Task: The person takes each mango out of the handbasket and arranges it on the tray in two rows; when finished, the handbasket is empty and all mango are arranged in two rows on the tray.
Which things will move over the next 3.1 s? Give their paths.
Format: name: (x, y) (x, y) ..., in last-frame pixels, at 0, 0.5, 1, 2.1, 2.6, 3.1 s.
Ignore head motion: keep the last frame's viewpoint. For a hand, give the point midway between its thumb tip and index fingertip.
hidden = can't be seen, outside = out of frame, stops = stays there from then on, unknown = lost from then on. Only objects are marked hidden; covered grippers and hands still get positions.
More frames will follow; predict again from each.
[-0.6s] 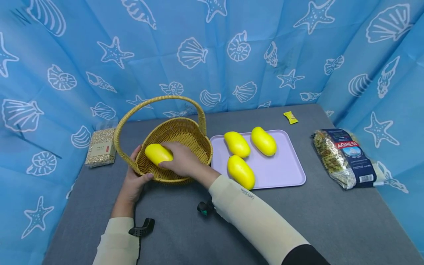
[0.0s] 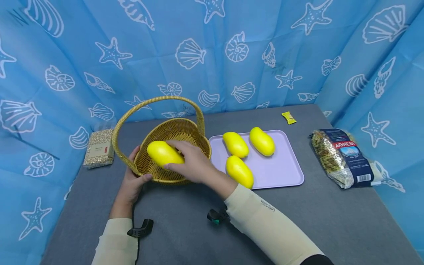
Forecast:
yellow mango: (165, 154) (195, 157) (231, 159) (265, 167) stops
right hand: (170, 153) (200, 157) (236, 159) (271, 165) (271, 165) (275, 164)

